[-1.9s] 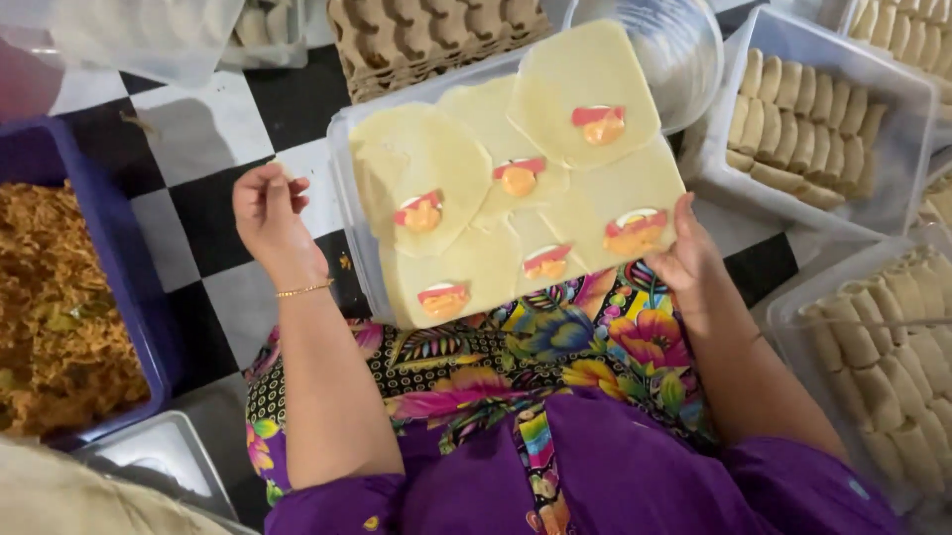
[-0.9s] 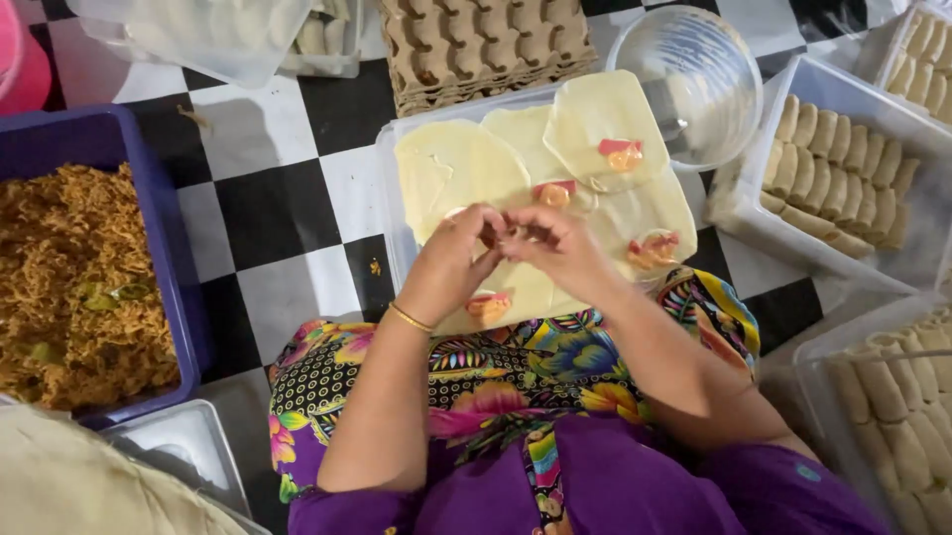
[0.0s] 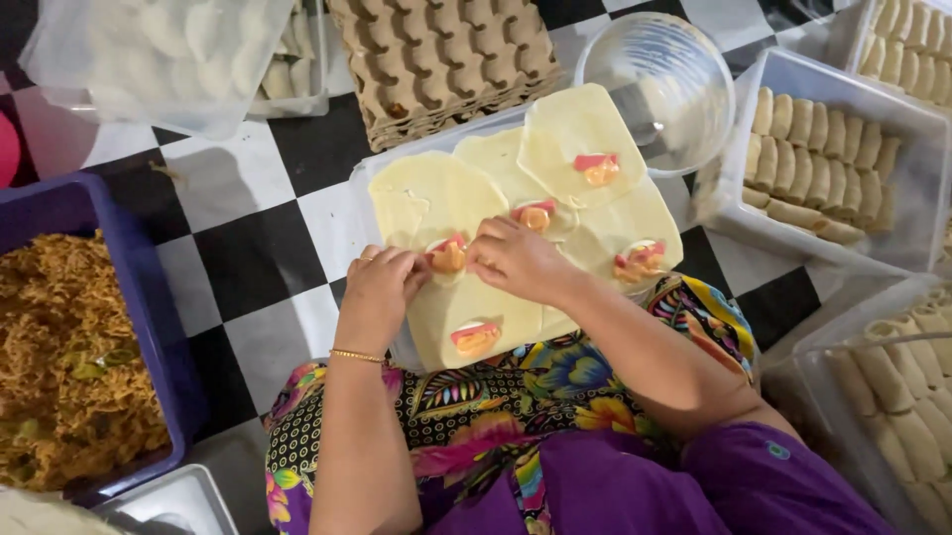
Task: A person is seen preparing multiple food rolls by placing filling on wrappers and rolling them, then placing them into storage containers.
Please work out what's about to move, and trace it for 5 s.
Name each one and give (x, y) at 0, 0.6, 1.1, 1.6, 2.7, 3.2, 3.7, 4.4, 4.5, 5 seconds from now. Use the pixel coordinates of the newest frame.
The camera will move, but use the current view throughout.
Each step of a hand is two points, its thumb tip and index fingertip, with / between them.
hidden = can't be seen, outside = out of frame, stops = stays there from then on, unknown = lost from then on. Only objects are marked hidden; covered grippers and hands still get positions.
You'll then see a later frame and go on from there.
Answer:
filled pastry wrapper roll: (439, 220) (429, 214) (451, 205) (457, 202) (448, 194) (445, 180) (436, 148) (433, 117) (433, 110) (429, 134)
left hand: (429, 276)/(424, 273) (406, 221)/(386, 203) (409, 237)/(403, 249) (440, 223)/(434, 223) (447, 213)/(437, 202) (438, 196)/(430, 189) (430, 185)/(426, 166) (425, 142)/(412, 111) (422, 131)/(408, 106) (414, 147)/(450, 120)
right hand: (472, 268)/(479, 261) (458, 229)/(446, 233) (515, 200)/(499, 187) (507, 211)/(504, 206) (472, 224)/(466, 201) (475, 200)/(467, 180) (472, 181)/(459, 156) (463, 141)/(452, 106) (457, 123)/(451, 97) (421, 170)/(429, 77)

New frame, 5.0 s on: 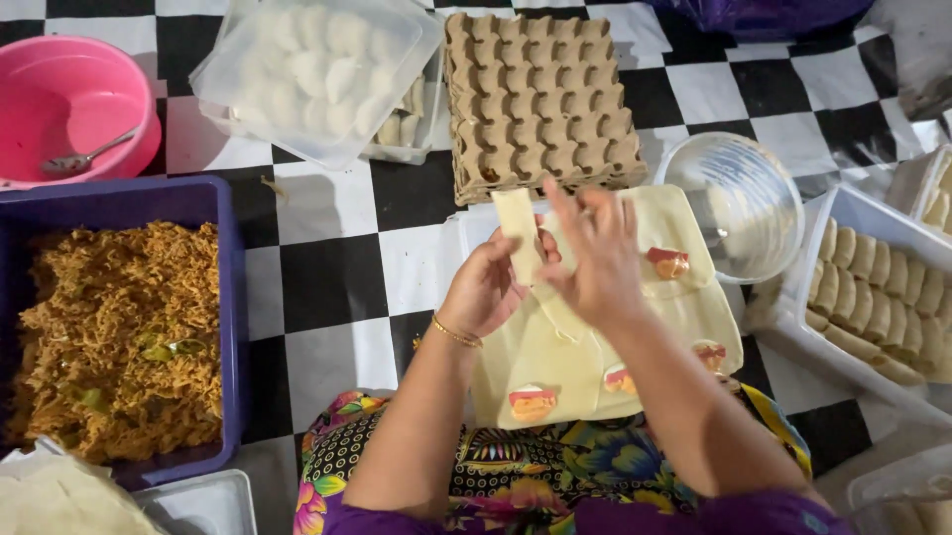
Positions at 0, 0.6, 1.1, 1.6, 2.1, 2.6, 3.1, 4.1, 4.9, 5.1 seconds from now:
filled pastry wrapper roll: (519, 235) (501, 249) (593, 304) outside outside hidden hidden hidden hidden hidden
filled pastry wrapper roll: (665, 239) (665, 239) (665, 239) (665, 239) (665, 239) (665, 239) (665, 239) (672, 195) (679, 194) (688, 193)
left hand: (502, 244)/(536, 222) (439, 245)/(516, 230) (545, 330)/(637, 359) (450, 381)/(473, 398) (424, 372)/(440, 368) (504, 422)/(518, 404) (596, 297)/(588, 285) (584, 222)/(592, 220) (618, 239)/(624, 229) (625, 240)/(628, 213)
right hand: (523, 275)/(540, 194) (509, 324)/(529, 232) (621, 284)/(593, 280) outside outside outside (660, 259)/(661, 243) (641, 241)/(629, 235) (677, 233)/(678, 223) (669, 223)/(672, 215)

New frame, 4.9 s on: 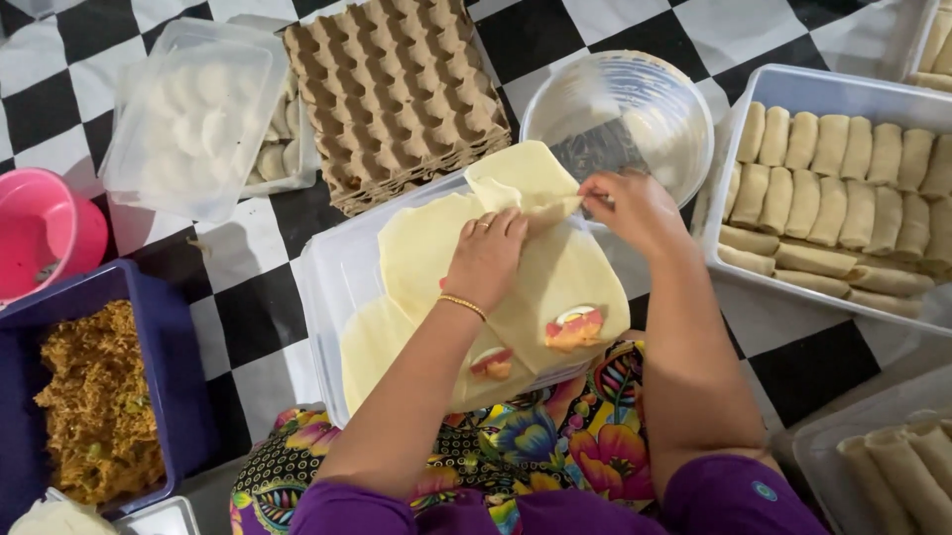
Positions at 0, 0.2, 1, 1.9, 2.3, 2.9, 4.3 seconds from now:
filled pastry wrapper roll: (525, 190) (528, 190) (519, 196) (522, 172) (528, 190) (532, 165) outside
left hand: (519, 240)/(523, 226) (527, 238)/(523, 208) (522, 225)/(514, 217) (513, 197)/(512, 176) (512, 211)/(507, 188) (534, 193)/(523, 161) (427, 473)/(457, 421)
right hand: (590, 209)/(589, 197) (568, 205)/(567, 196) (553, 234)/(548, 205) (549, 192)/(536, 171) (551, 205)/(542, 183) (543, 179)/(538, 137) outside

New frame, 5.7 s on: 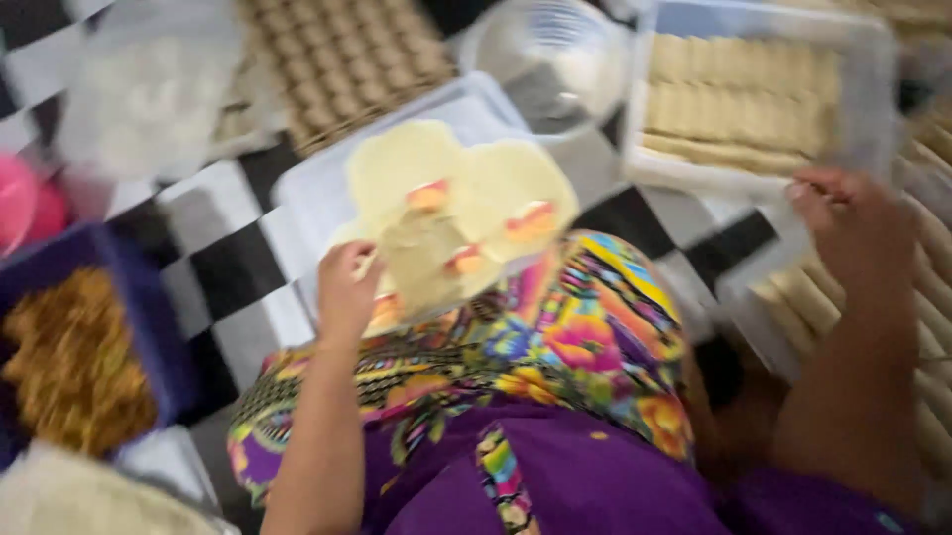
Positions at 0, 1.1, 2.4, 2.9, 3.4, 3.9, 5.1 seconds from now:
filled pastry wrapper roll: (409, 175) (442, 207) (447, 195) (436, 195) (435, 183) (432, 177) (441, 194)
left hand: (379, 263)/(375, 250) (404, 231)/(399, 228) (436, 242)/(431, 224) (432, 237)/(423, 210) (426, 203)/(419, 199) (411, 192)/(411, 179) (412, 198)/(408, 179)
right hand: (799, 201)/(800, 184) (462, 196)/(466, 188) (469, 178)/(474, 171) (448, 198)/(443, 189) (453, 192)/(451, 179) (449, 171)/(431, 156) (458, 191)/(444, 167)

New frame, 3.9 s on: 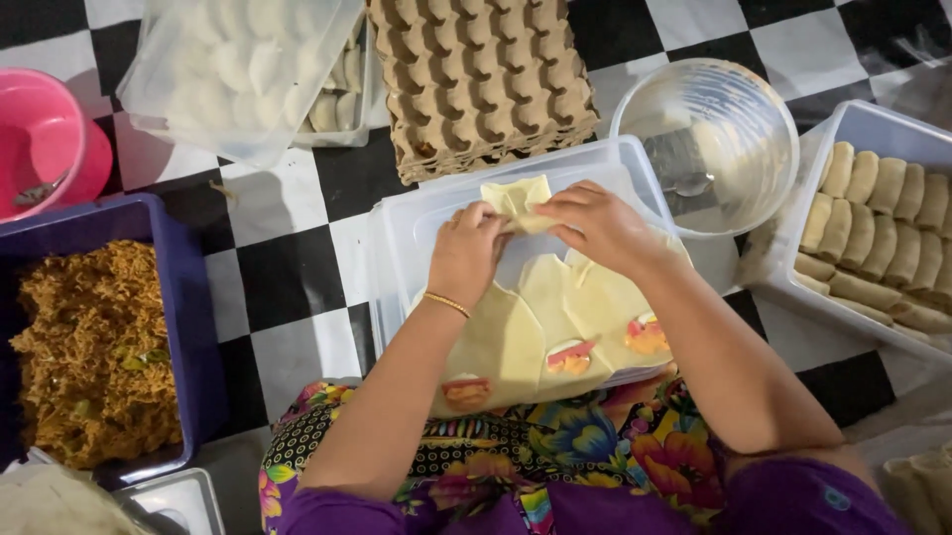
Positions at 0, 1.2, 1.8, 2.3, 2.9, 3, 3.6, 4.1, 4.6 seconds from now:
filled pastry wrapper roll: (522, 214) (524, 230) (522, 247) (514, 333) (563, 391) (578, 383) outside outside hidden
left hand: (507, 237)/(509, 223) (504, 242)/(504, 219) (531, 260)/(526, 237) (501, 321)/(532, 302) (470, 377)/(580, 344) (496, 380)/(583, 338) (486, 399)/(499, 359) (383, 351)/(404, 331) (372, 368)/(370, 356)
right hand: (558, 230)/(544, 210) (555, 247)/(547, 218) (553, 258)/(561, 193) (512, 448)/(531, 319) (543, 410)/(572, 346) (566, 409)/(576, 352) outside outside (778, 326)/(777, 303)

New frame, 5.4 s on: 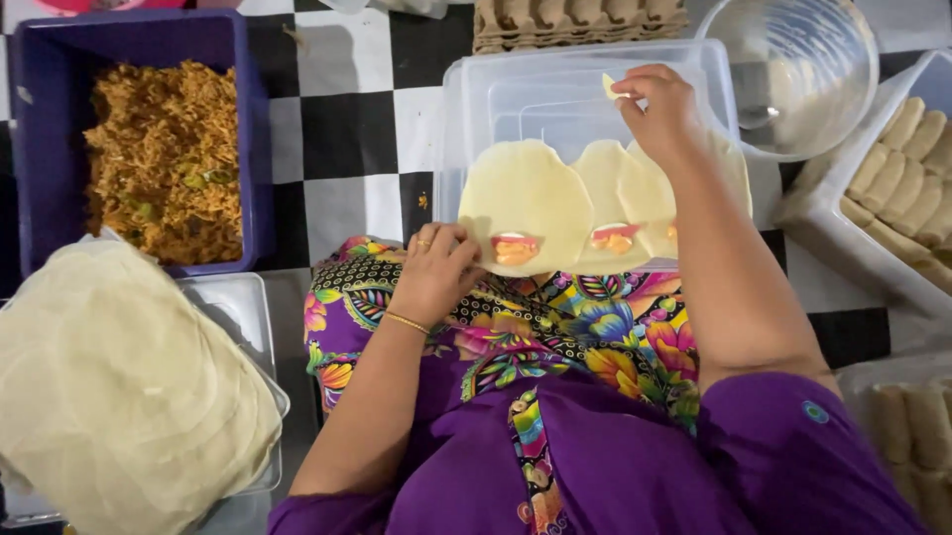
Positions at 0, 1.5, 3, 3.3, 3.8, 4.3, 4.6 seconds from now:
filled pastry wrapper roll: (524, 208) (520, 204) (529, 200) (527, 201) (528, 199) (538, 187) (536, 174)
left hand: (480, 268)/(473, 254) (479, 227)/(469, 231) (520, 260)/(513, 218) (516, 264)/(515, 219) (517, 231)/(509, 215) (518, 217)/(517, 199) (521, 184)/(527, 179)
right hand: (626, 104)/(619, 92) (511, 249)/(500, 242) (548, 236)/(544, 242) (547, 247)/(540, 245) (552, 236)/(552, 214) (560, 217)/(562, 199) (561, 191)/(557, 185)

